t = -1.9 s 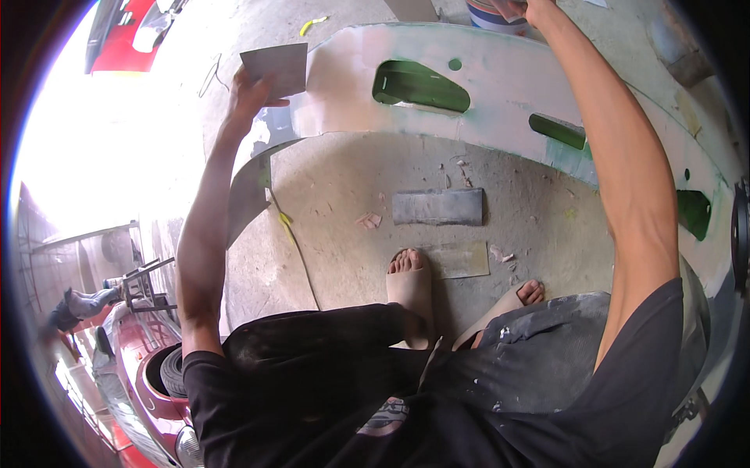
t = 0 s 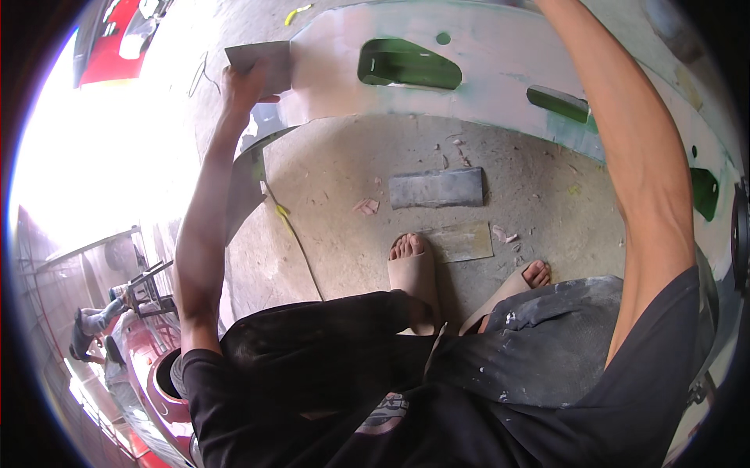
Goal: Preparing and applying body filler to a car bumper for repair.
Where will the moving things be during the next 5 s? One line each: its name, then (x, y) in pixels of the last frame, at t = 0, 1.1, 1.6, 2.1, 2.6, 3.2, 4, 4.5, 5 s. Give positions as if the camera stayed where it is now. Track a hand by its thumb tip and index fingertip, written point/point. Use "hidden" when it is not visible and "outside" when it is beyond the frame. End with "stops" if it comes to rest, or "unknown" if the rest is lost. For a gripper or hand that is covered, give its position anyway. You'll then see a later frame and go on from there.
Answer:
flat metal filler spreader: (260, 68) (263, 101) (264, 108) (283, 68) (281, 45) (292, 40) (289, 94) (313, 72) (353, 89)
left hand: (267, 58)/(267, 64) (273, 91)/(269, 97) (268, 98)/(268, 103) (296, 60)/(293, 65) (298, 36)/(293, 38) (305, 34)/(301, 35) (300, 89)/(295, 92) (323, 64)/(324, 66) (363, 86)/(359, 90)

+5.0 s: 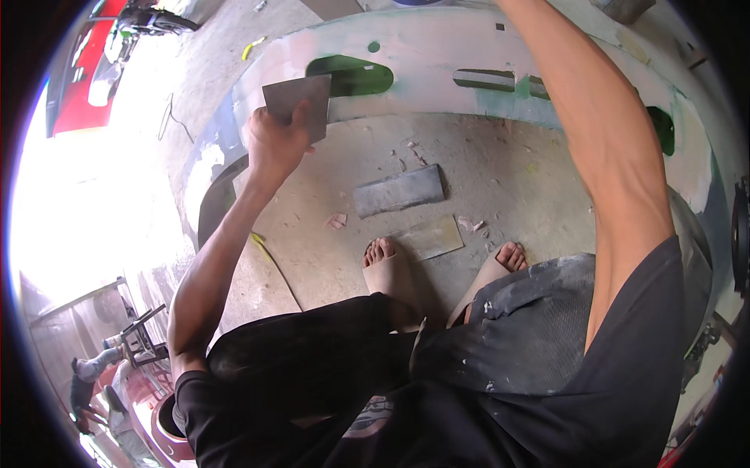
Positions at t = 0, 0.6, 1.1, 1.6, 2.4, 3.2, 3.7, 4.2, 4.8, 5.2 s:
flat metal filler spreader: (298, 108) (311, 103) (342, 94) (333, 57) (312, 47) (346, 32) (352, 38) (361, 31) (323, 31) (290, 41)
left hand: (305, 103)/(304, 108) (318, 101)/(316, 109) (349, 94)/(344, 102) (344, 50)/(344, 54) (320, 37)/(315, 45) (358, 25)/(346, 31) (366, 32)/(352, 39) (375, 28)/(364, 39) (329, 29)/(320, 34) (302, 33)/(294, 34)

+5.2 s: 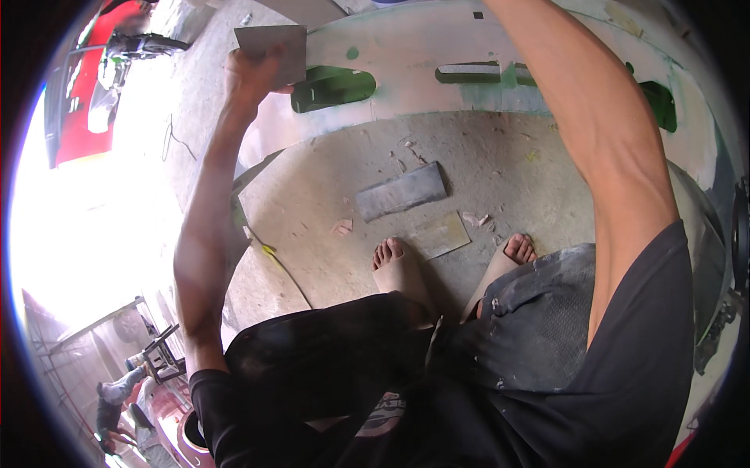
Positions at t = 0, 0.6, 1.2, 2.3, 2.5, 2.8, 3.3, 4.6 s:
flat metal filler spreader: (274, 55) (255, 66) (344, 21) (366, 56) (363, 58) (364, 55) (384, 48) (421, 41)
left hand: (284, 47)/(278, 48) (260, 54)/(256, 58) (356, 15)/(346, 27) (382, 50)/(375, 63) (379, 54)/(369, 66) (381, 53)/(371, 61) (397, 43)/(392, 53) (434, 43)/(411, 71)

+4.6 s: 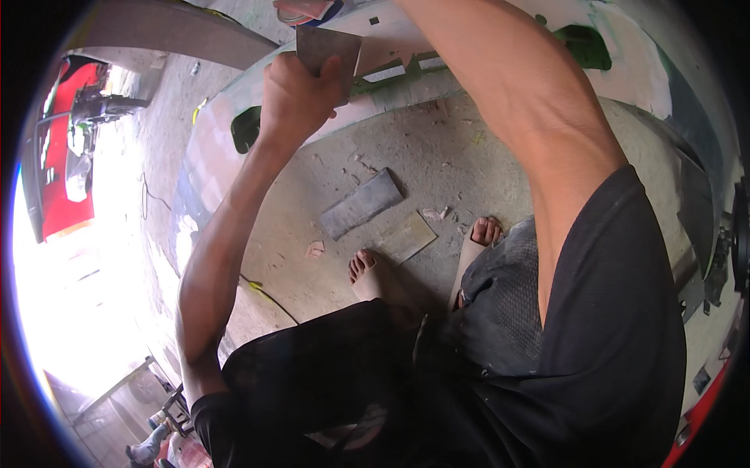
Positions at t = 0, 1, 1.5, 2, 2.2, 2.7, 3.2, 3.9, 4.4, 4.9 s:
flat metal filler spreader: (327, 62) (343, 68) (347, 68) (368, 59) (367, 56) (279, 79) (309, 65) (298, 100) (317, 104) (310, 100)
left hand: (338, 60)/(326, 92) (352, 67)/(341, 99) (360, 67)/(343, 100) (377, 63)/(353, 87) (374, 65)/(350, 87) (284, 66)/(281, 79) (318, 58)/(312, 78) (309, 92)/(304, 102) (325, 99)/(320, 113) (323, 96)/(315, 110)

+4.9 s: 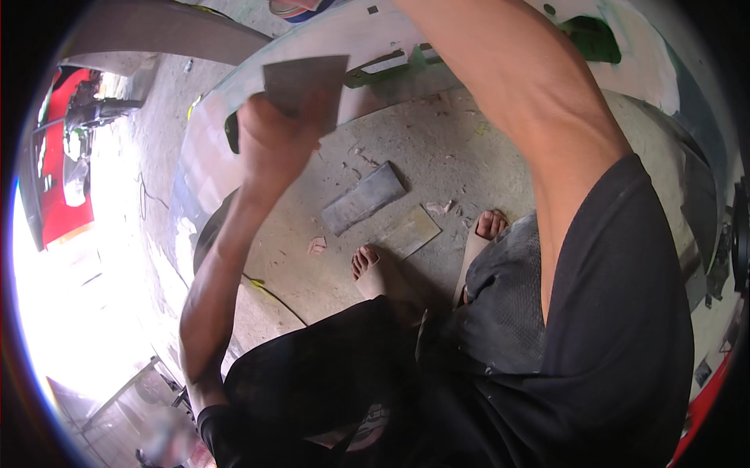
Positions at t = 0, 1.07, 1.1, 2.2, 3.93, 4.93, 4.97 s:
flat metal filler spreader: (305, 96) (289, 61) (292, 59) (304, 50) (386, 0) outside outside
left hand: (317, 92)/(310, 107) (306, 51)/(301, 64) (308, 48)/(302, 64) (314, 40)/(309, 57) outside/(381, 6) outside outside

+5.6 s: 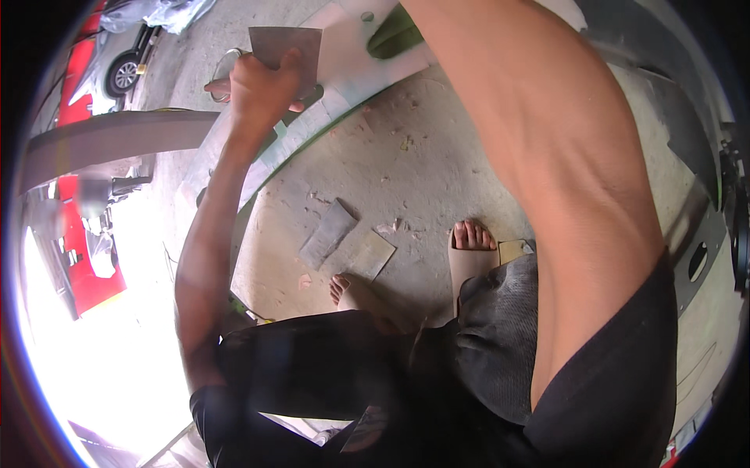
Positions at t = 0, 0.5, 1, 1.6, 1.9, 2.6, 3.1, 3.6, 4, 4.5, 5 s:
flat metal filler spreader: (286, 62) (310, 30) outside outside outside outside outside outside (426, 9) (392, 38) (351, 55)
left hand: (299, 48)/(292, 68) (327, 19)/(310, 48) outside/(345, 6) outside outside outside outside outside (445, 8)/(422, 26) (403, 33)/(378, 61) (365, 52)/(354, 65)

